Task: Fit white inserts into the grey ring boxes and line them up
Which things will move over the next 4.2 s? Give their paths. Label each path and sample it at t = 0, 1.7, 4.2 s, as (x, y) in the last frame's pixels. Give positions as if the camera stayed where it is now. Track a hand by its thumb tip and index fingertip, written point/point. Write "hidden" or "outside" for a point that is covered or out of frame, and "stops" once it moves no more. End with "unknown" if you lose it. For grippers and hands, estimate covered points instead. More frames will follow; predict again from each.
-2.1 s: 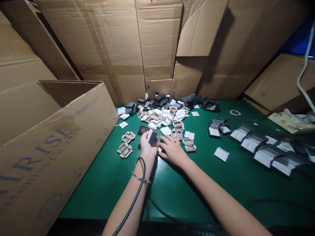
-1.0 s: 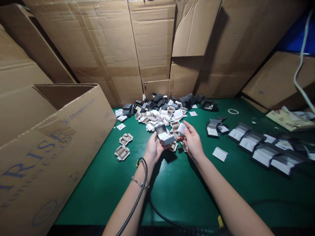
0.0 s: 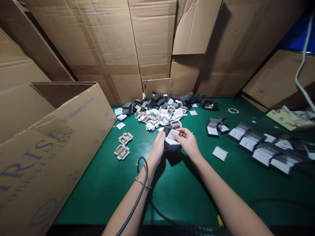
grey ring box: (171, 140) (177, 145) hidden
white ring box insert: (173, 136) (176, 145) hidden
left hand: (165, 132)/(169, 131) (173, 134)/(176, 134) (178, 152)/(181, 153)
right hand: (173, 134)/(176, 131) (175, 134)/(174, 135) (199, 106)/(201, 105)

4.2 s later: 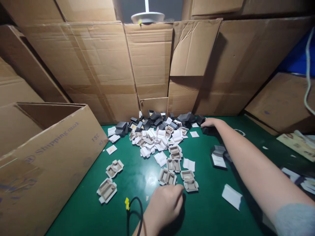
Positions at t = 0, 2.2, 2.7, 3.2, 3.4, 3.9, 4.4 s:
grey ring box: (209, 129) (115, 173) stops
grey ring box: hidden (196, 155) (198, 153) (166, 174) (153, 173) (155, 171) (161, 175)
left hand: (179, 194)/(182, 195) (183, 193)/(187, 187) (184, 193)/(187, 191) (173, 178)/(173, 170) (156, 165)/(160, 164) (152, 162)/(159, 161) (157, 164)/(164, 164)
right hand: (201, 126)/(203, 125) (120, 178)/(122, 160) (207, 148)/(203, 145) (178, 186)/(174, 170) outside outside (186, 164)/(186, 159)

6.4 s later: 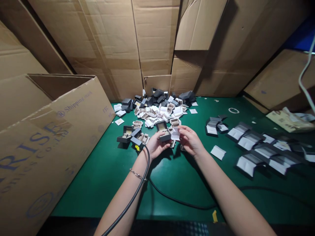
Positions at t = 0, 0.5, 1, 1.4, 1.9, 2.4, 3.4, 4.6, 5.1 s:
grey ring box: (163, 132) (170, 132) (172, 134) (173, 135) stops
white ring box insert: (175, 134) (174, 136) (175, 139) (172, 141) hidden hidden hidden hidden hidden
left hand: (165, 133)/(168, 132) (177, 143)/(170, 130) (176, 138)/(172, 132) (180, 144)/(173, 131) (176, 141)/(172, 133) (177, 142)/(173, 133) unknown
right hand: (178, 130)/(179, 128) (174, 132)/(174, 131) (175, 134)/(172, 134) (176, 134)/(172, 134) (176, 134)/(171, 135) (175, 133)/(172, 134) (178, 136)/(176, 140) (173, 136)/(173, 129) (175, 136)/(172, 134)

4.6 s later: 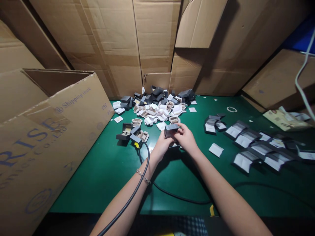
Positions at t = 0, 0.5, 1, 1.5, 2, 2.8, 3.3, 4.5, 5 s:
grey ring box: (171, 132) (173, 134) (169, 133) (161, 131) (155, 128) (151, 127) (155, 127) (157, 129) (162, 131)
white ring box insert: hidden hidden (170, 141) (164, 136) (159, 133) (152, 127) (156, 128) (177, 129) (177, 133)
left hand: (175, 141)/(173, 131) (174, 143)/(174, 131) (172, 138)/(171, 130) (166, 132)/(164, 128) (161, 129)/(160, 126) (157, 127)/(157, 124) (149, 123)/(163, 124) (150, 122)/(163, 123) (156, 123)/(169, 125)
right hand: (173, 133)/(172, 126) (175, 133)/(171, 132) (173, 126)/(169, 128) (177, 124)/(170, 126) (182, 124)/(181, 127) (166, 144)/(163, 129) (164, 146)/(161, 138) (179, 124)/(174, 125) (179, 123)/(175, 124)

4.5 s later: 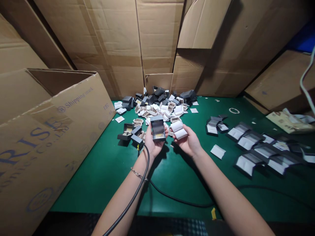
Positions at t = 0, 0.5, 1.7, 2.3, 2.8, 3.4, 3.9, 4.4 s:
grey ring box: (158, 129) (164, 131) (166, 133) (166, 131) (164, 129) (168, 129) stops
white ring box insert: (179, 130) (179, 133) (178, 130) (177, 128) (174, 131) (173, 133) stops
left hand: (152, 123)/(164, 123) (157, 124)/(170, 126) (160, 124)/(172, 126) (159, 124)/(170, 124) (156, 124)/(164, 123) (163, 125)/(167, 124) (164, 126)/(168, 124) (167, 128)/(168, 124)
right hand: (181, 125)/(175, 126) (180, 124)/(177, 125) (179, 125)/(179, 122) (175, 129)/(179, 122) (172, 133)/(176, 122) (170, 137)/(173, 124) (169, 136)/(173, 125) (168, 135)/(173, 124)

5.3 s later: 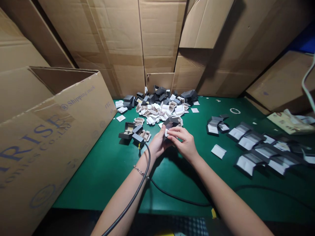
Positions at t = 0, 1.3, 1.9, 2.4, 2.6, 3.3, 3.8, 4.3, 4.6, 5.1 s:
grey ring box: (170, 128) (167, 130) (164, 128) (162, 128) (164, 129) (167, 130) (166, 129) (167, 129) stops
white ring box insert: (167, 133) (166, 132) (164, 131) (162, 130) (163, 131) (167, 131) (166, 130) (166, 131) stops
left hand: (164, 124)/(172, 131) (160, 126)/(169, 130) (157, 125)/(166, 127) (157, 126)/(167, 125) (159, 126)/(167, 126) (161, 126)/(168, 128) (161, 124)/(168, 128) (160, 126)/(168, 129) (163, 127)/(170, 131) (165, 126)/(171, 132)

